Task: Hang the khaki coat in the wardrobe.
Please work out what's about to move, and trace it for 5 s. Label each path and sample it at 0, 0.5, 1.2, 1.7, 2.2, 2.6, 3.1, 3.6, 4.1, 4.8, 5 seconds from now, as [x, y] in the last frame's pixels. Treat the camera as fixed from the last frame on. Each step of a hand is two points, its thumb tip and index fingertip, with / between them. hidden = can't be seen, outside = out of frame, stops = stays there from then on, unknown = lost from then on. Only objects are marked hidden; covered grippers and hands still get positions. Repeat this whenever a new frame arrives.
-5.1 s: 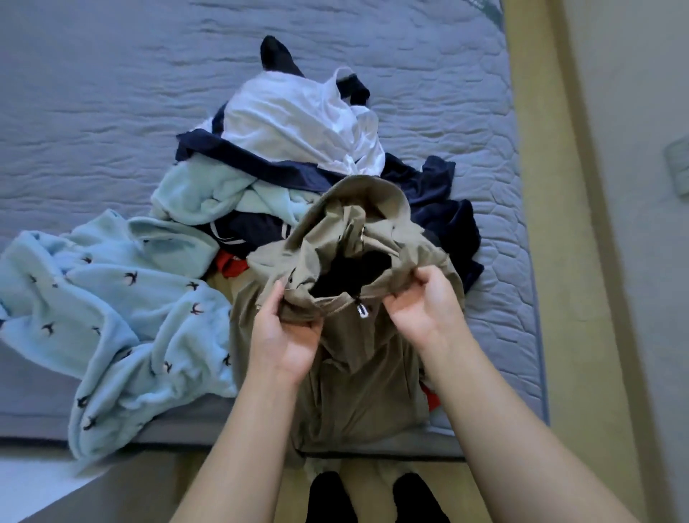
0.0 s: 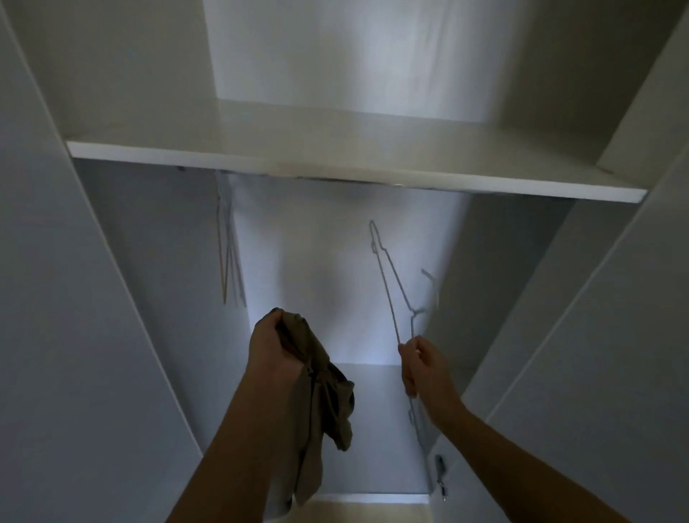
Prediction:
khaki hooded coat: hidden outside outside outside outside outside [418, 369] [391, 317] [393, 287] [404, 309] [405, 309]
white wire hanger: [404, 324] [505, 381] [447, 438] [447, 450] [491, 422] [504, 398] [445, 296] [413, 261] [418, 225] [422, 233] [422, 233]
right hand: [401, 346]/[407, 362] [537, 362]/[540, 396] [480, 454]/[488, 498] [493, 451]/[502, 501] [473, 400]/[479, 423] [485, 357]/[484, 387] [447, 270]/[451, 283] [416, 234]/[413, 248] [425, 198]/[420, 211] [424, 274]/[418, 273] [401, 292]/[400, 300]

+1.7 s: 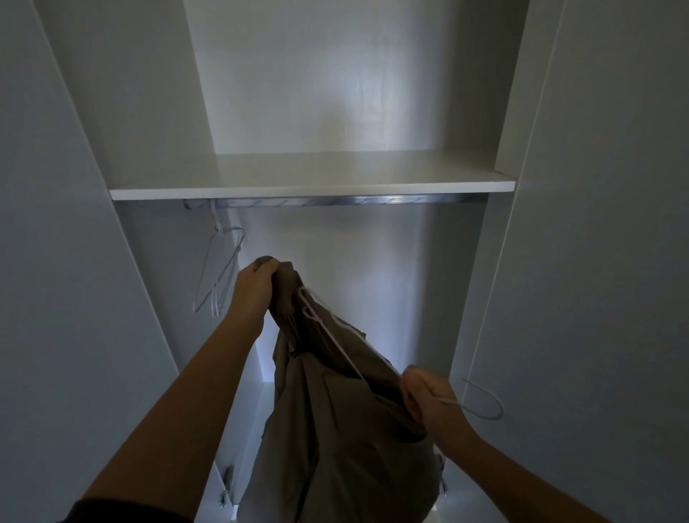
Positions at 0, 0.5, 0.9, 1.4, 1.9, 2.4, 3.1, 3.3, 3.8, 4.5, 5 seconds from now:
khaki hooded coat: [339, 431] [391, 441] [415, 422] [370, 337] [357, 307] [363, 286] [376, 306] [377, 305] [377, 303] [379, 309] [380, 311]
white wire hanger: [377, 377] [402, 349] [409, 331] [391, 281] [372, 260] [378, 233] [384, 241] stops
left hand: [275, 261]/[285, 266] [330, 333]/[336, 336] [330, 313]/[331, 325] [339, 270]/[335, 273] [324, 258]/[322, 264] [333, 227]/[332, 232] [342, 257]/[341, 250] [339, 255]/[340, 247] [335, 285]/[336, 280] [369, 320]/[366, 327] [362, 315]/[360, 318]
right hand: [408, 372]/[408, 400] [384, 332]/[386, 344] [391, 301]/[388, 320] [390, 260]/[391, 268] [371, 238]/[369, 249] [380, 211]/[376, 221] [388, 273]/[383, 273] [374, 293]/[373, 299] [374, 302]/[371, 303] [377, 280]/[373, 284] [381, 270]/[376, 274]

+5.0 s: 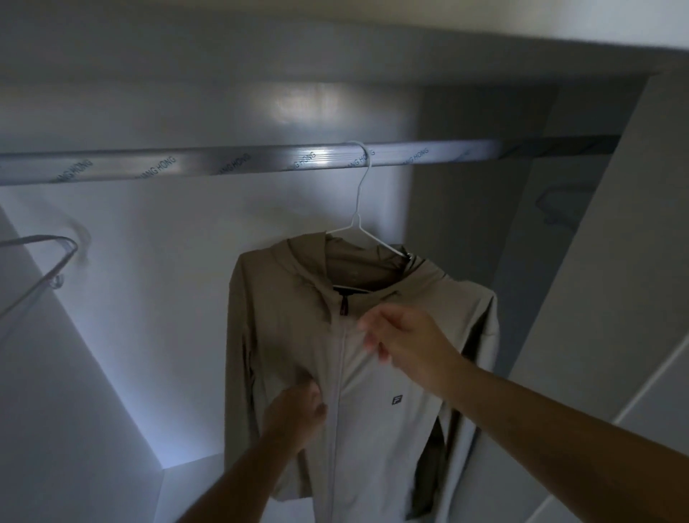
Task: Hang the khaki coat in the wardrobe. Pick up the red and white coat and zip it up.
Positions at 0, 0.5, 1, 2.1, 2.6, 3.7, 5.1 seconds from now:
khaki hooded coat: [357, 377] [364, 364] [406, 379] [356, 356] [368, 362] [373, 360] hidden
left hand: [324, 394]/[320, 398] [408, 288]/[400, 260] [392, 249]/[392, 254] [268, 257]/[251, 260] [262, 261]/[259, 269] [321, 237]/[309, 229] unknown
right hand: [367, 318]/[359, 332] [456, 320]/[448, 309] [479, 328]/[478, 313] [422, 274]/[419, 277] [427, 273]/[425, 280] [416, 289]/[414, 290] unknown

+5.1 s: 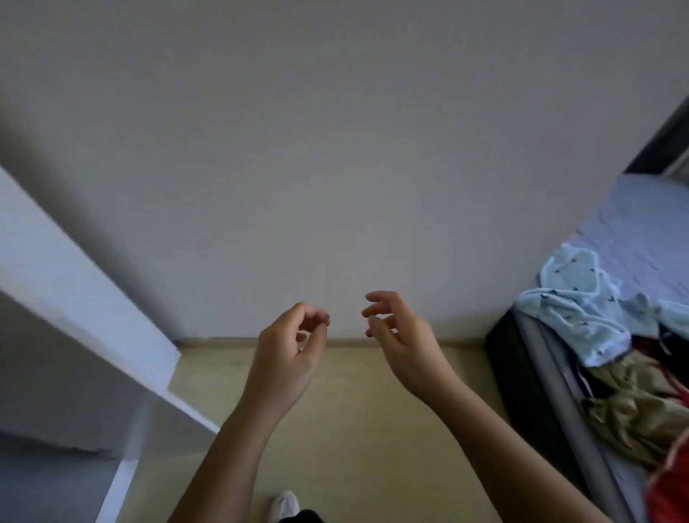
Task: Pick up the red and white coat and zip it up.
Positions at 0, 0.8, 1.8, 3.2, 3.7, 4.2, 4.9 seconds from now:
red and white coat: [670, 485] [670, 485] outside outside outside outside outside
left hand: [326, 325]/[333, 324] outside [688, 404]/outside outside outside outside outside
right hand: [371, 316]/[364, 298] outside outside outside outside outside outside

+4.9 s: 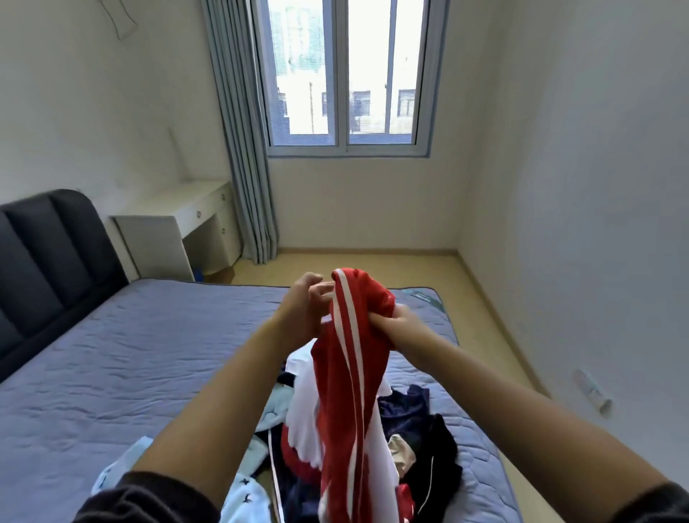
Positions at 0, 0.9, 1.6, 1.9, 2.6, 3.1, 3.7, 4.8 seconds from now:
red and white coat: [347, 399] [366, 407] [356, 396] [363, 400] [367, 362] [352, 413] [351, 462] [353, 481]
left hand: [329, 284]/[345, 293] [362, 288]/[372, 288] [295, 315]/[287, 323] [261, 299]/[256, 308] [257, 212]/[287, 210] [322, 295]/[322, 291] outside outside
right hand: [360, 318]/[355, 317] [381, 331]/[389, 286] [433, 263]/[428, 262] [439, 320]/[446, 322] [503, 225]/[479, 216] [393, 299]/[393, 286] outside outside

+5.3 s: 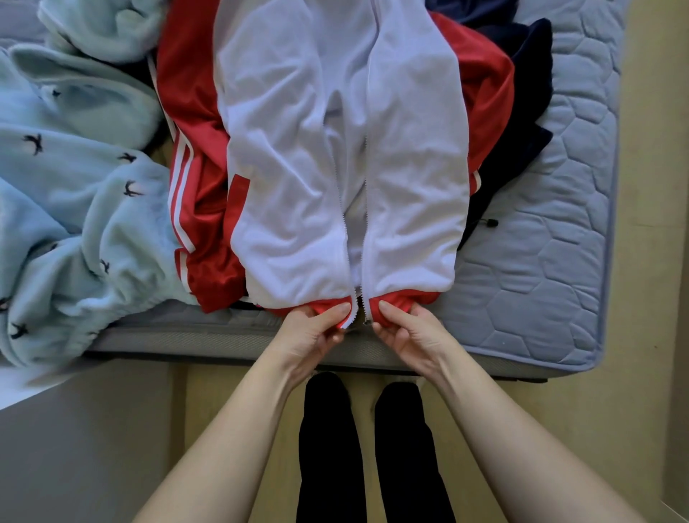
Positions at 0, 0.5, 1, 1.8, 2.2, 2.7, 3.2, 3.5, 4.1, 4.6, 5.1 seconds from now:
red and white coat: [339, 156] [340, 159] [341, 159] [341, 158] [342, 153] [343, 156] [344, 157] [345, 160] [343, 166] [344, 172] [340, 172]
left hand: [352, 307]/[350, 295] [364, 293]/[360, 308] [366, 295]/[363, 314] [371, 293]/[367, 312] [374, 278]/[371, 296] [373, 279]/[367, 294] [375, 279]/[369, 294] [379, 292]/[349, 316] [372, 302]/[354, 334] [367, 322]/[341, 350] [354, 323]/[324, 349]
right hand: [374, 305]/[377, 296] [401, 326]/[385, 307] [398, 328]/[388, 310] [391, 308]/[403, 303] [389, 292]/[371, 292] [384, 309]/[367, 317] [404, 290]/[390, 294] [402, 299]/[392, 307] [388, 325]/[404, 304] [386, 328]/[396, 312] [374, 332]/[375, 330]

